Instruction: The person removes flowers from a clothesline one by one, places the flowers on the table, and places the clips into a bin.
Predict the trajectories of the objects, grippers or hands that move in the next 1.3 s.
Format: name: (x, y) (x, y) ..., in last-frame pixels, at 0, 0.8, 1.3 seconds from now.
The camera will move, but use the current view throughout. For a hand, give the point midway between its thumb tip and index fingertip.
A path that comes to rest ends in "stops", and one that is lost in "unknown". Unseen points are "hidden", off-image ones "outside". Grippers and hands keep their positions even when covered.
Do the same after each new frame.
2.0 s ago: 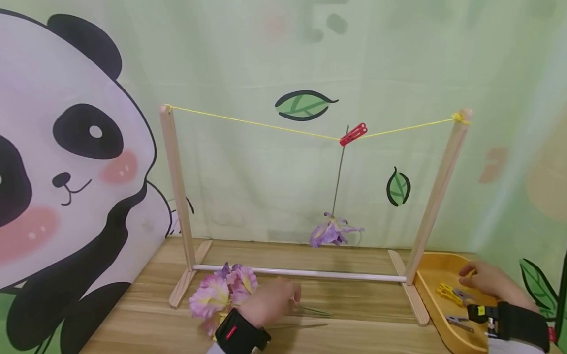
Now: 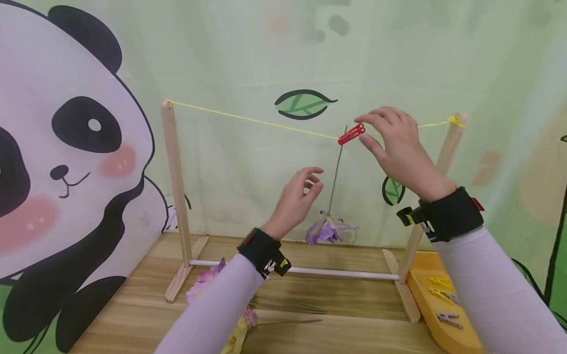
left hand: (317, 177) (330, 174) unknown

